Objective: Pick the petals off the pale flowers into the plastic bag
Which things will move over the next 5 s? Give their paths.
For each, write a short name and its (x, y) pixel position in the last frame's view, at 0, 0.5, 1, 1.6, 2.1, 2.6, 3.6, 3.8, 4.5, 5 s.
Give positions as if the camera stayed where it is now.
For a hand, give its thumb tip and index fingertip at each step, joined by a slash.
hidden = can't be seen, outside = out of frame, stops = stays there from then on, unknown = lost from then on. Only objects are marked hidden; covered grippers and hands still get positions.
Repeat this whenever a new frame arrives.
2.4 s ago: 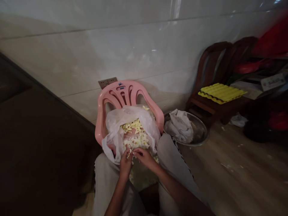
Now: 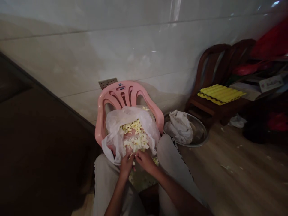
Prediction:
left hand: (136, 152)/(136, 152) (134, 151)/(132, 147) (132, 152)/(132, 153) (131, 152)/(130, 152) (133, 151)/(131, 152) (134, 152)/(133, 149) (135, 152)/(135, 150) stops

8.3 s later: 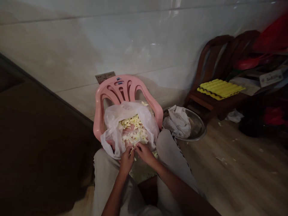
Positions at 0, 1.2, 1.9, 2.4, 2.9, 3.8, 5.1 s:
pale flower sprig: (134, 150) (133, 152) (134, 151) (135, 152) (135, 152) (135, 154) (129, 154)
right hand: (136, 147)/(136, 150) (135, 151)/(137, 151) (135, 148)/(134, 150) (136, 150)/(137, 151) (136, 149)/(137, 150) (136, 152)/(137, 153) (142, 141)/(143, 143)

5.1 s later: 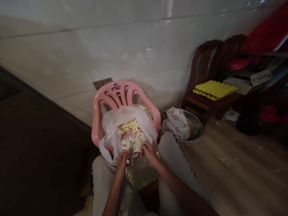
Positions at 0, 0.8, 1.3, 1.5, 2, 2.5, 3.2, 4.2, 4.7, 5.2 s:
pale flower sprig: (128, 160) (127, 159) (132, 162) (133, 162) (135, 158) (137, 159) (137, 158) (134, 157) (133, 154) (133, 154)
left hand: (128, 149)/(129, 153) (124, 149)/(126, 147) (130, 149)/(134, 149) (132, 149)/(135, 150) (136, 152)/(138, 158) (136, 153)/(137, 157) (136, 152)/(137, 155) unknown
right hand: (141, 145)/(142, 148) (134, 151)/(132, 150) (131, 155)/(130, 157) (131, 154)/(132, 157) (135, 151)/(138, 154) (134, 149)/(138, 155) (134, 148)/(136, 151) (134, 149)/(136, 152) stops

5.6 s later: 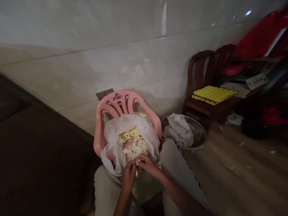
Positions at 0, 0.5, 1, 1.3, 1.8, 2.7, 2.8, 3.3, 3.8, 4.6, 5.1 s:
pale flower sprig: (137, 165) (136, 164) (136, 163) (137, 165) (137, 165) (139, 164) (138, 164) (140, 167) (142, 162) (147, 165) (146, 166)
left hand: (136, 161)/(138, 166) (136, 161)/(136, 163) (133, 160)/(134, 160) (134, 161)/(131, 157) (136, 162)/(137, 161) (131, 161)/(133, 161) (131, 161)/(133, 160) (139, 164)/(142, 164) (136, 162)/(137, 163) (130, 160)/(125, 153) (130, 161)/(130, 157)
right hand: (136, 162)/(137, 161) (136, 161)/(139, 163) (136, 161)/(139, 163) (135, 160)/(139, 163) (136, 159)/(138, 162) (141, 152)/(141, 157) (145, 148)/(144, 154) (136, 162)/(138, 164) unknown

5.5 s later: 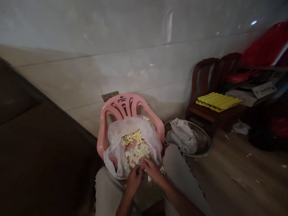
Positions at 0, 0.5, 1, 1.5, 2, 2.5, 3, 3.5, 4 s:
pale flower sprig: (146, 172) (144, 172) (140, 175) (142, 174) (142, 174) (141, 173) (140, 169) (141, 172) (141, 171)
left hand: (144, 166)/(145, 170) (141, 166)/(140, 173) (138, 165)/(138, 170) (138, 166)/(139, 172) (138, 166)/(138, 171) (139, 167)/(140, 171) (138, 165)/(140, 170) (137, 165)/(139, 169) (138, 165)/(139, 166)
right hand: (141, 159)/(138, 162) (140, 162)/(138, 162) (139, 168)/(140, 172) (141, 167)/(142, 170) (141, 167)/(141, 170) (141, 167)/(141, 169) (140, 168)/(139, 169) stops

